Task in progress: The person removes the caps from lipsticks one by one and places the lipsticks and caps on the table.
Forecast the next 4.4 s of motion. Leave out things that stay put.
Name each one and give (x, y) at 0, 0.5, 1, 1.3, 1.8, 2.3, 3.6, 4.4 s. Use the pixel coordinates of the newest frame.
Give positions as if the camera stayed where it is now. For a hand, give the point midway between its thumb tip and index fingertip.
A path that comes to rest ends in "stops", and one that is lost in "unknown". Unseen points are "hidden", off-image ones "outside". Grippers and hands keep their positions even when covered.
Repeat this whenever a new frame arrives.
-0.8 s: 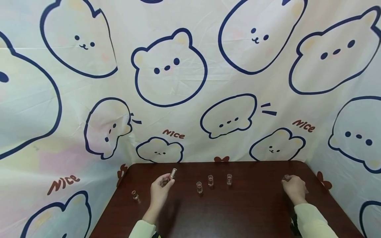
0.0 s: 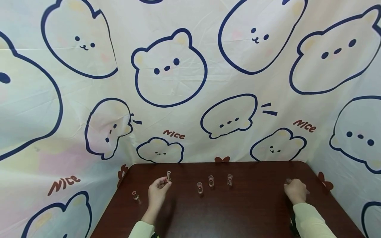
gold lipstick tube: (168, 177) (166, 178) (165, 180) (162, 181) (158, 181) (155, 183) (153, 186) (153, 186)
left hand: (165, 180) (163, 182) (162, 184) (160, 184) (156, 183) (152, 185) (150, 188) (150, 188)

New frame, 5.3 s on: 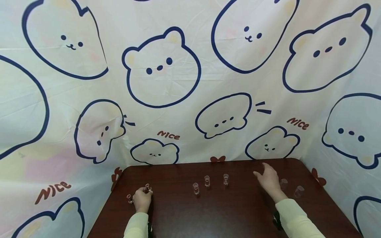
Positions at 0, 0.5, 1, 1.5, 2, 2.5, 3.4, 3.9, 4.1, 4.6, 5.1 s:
gold lipstick tube: (226, 182) (226, 182) (226, 182) (226, 182) (226, 182) (226, 182) (223, 175) (218, 173) (218, 173) (218, 171) (217, 170)
clear lipstick cap: (226, 178) (226, 178) (226, 178) (226, 177) (226, 177) (227, 177) (227, 172) (224, 170) stops
right hand: (256, 169) (232, 174) (225, 177) (222, 178) (221, 180) (221, 180) (220, 175) (218, 171) (219, 170) stops

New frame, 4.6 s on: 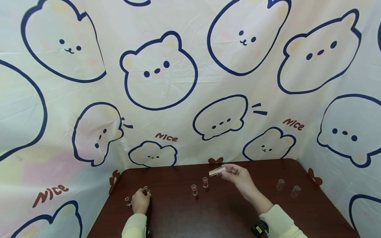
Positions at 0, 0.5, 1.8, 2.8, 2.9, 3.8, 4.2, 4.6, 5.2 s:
left hand: (144, 193) (143, 193) (143, 185) (164, 167) (168, 166) (197, 168) (205, 170) (208, 170) (207, 172)

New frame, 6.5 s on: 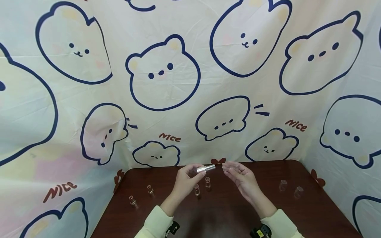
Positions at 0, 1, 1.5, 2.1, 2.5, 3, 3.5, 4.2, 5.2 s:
gold lipstick tube: (206, 168) (198, 170) (195, 171) (188, 174) (182, 176) (175, 183) (164, 186) (154, 191) (146, 195)
clear lipstick cap: (230, 166) (238, 168) (246, 169) (252, 173) (255, 175) (259, 176) (261, 177) (262, 177) (265, 178)
left hand: (201, 171) (194, 172) (191, 172) (184, 175) (179, 179) (171, 185) (161, 190) (150, 192) (142, 197)
right hand: (224, 165) (233, 168) (241, 169) (247, 172) (250, 174) (254, 175) (256, 175) (257, 176) (259, 178)

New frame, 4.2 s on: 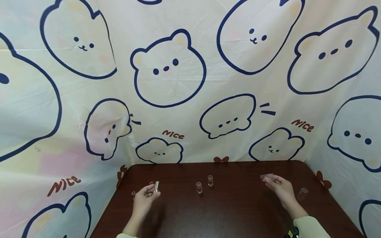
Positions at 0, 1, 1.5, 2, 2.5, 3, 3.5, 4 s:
gold lipstick tube: (157, 188) (148, 192) (147, 194) stops
left hand: (153, 189) (145, 194) (145, 194) (144, 195) (143, 195) (144, 196) (145, 198) (145, 199)
right hand: (261, 176) (263, 178) (266, 182) (266, 184) stops

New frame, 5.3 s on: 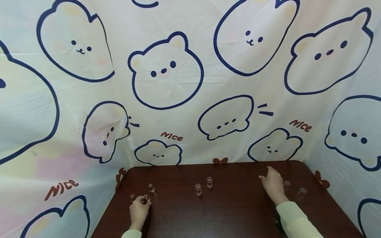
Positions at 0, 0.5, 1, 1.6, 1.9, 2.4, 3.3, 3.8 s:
lipstick with clear cap: (210, 182) (210, 182) (210, 182) (210, 182) (210, 182) (210, 182) (216, 178) (218, 175)
right hand: (260, 172) (233, 172) (213, 180) (205, 182) (205, 183) (204, 183) (210, 178) (212, 175)

